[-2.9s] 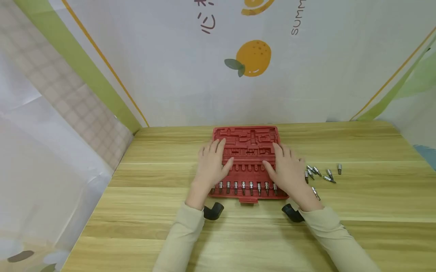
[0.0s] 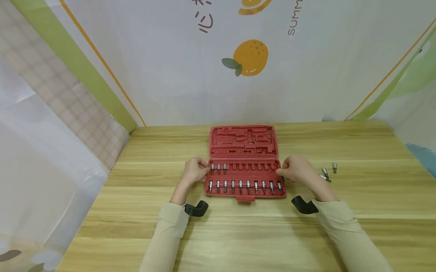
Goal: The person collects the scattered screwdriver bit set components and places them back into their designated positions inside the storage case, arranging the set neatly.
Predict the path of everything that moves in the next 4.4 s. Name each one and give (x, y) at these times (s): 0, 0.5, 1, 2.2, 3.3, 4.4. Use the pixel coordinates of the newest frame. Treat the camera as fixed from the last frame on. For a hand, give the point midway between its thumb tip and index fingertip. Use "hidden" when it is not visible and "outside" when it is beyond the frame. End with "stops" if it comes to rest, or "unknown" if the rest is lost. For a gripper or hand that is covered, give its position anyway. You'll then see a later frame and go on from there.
chrome socket with dark bit: (283, 178) (265, 171) (249, 169) hidden (231, 168) (232, 169)
right hand: (280, 174) (262, 168) (246, 165) (227, 166) (229, 167) (241, 161)

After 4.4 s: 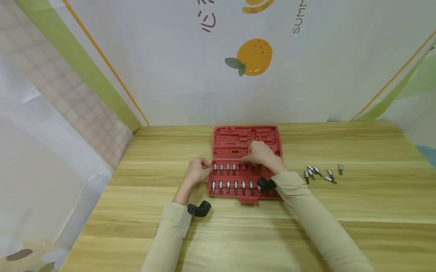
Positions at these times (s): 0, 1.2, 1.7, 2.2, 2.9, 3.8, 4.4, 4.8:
chrome socket with dark bit: (340, 168) (340, 168) (340, 170) (341, 171) (341, 172) (336, 168) (322, 165) (310, 161)
right hand: (243, 162) (294, 159) (315, 161) (337, 168) (340, 172) (334, 168) (321, 164) (308, 159)

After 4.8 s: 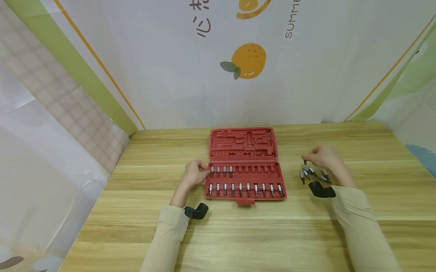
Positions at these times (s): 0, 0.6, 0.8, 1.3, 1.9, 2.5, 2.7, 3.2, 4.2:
chrome socket with dark bit: (305, 162) (290, 161) (285, 161) (272, 161) (256, 164) (240, 170) (238, 170) stops
right hand: (302, 160) (289, 160) (284, 160) (272, 158) (255, 164) (240, 167) (237, 168) stops

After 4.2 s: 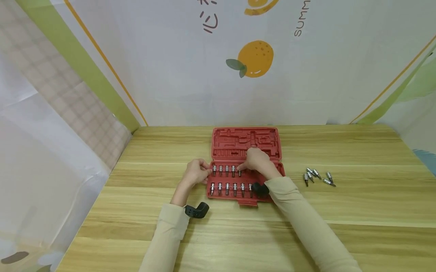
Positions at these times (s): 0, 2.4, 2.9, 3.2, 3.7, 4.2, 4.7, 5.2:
chrome socket with dark bit: (329, 177) (331, 178) (331, 178) (329, 174) (310, 168) (291, 166) (277, 165) (259, 168)
right hand: (239, 168) (330, 178) (331, 178) (327, 173) (311, 166) (291, 163) (276, 162) (258, 165)

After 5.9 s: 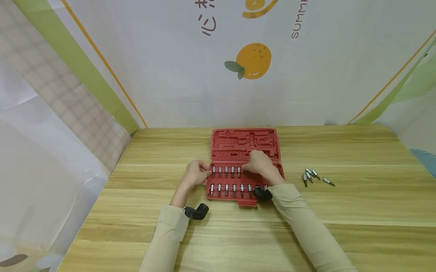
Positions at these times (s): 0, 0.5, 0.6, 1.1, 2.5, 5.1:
right hand: (244, 167) (241, 167) (241, 168) (244, 167) (281, 165) unknown

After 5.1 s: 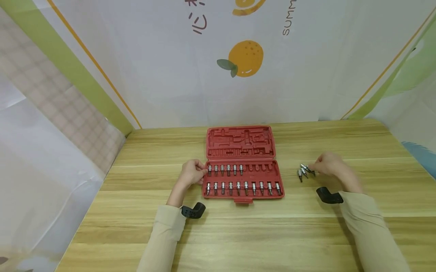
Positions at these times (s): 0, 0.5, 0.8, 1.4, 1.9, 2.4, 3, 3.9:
chrome socket with dark bit: hidden (291, 168) (276, 167) (256, 168) (247, 169) stops

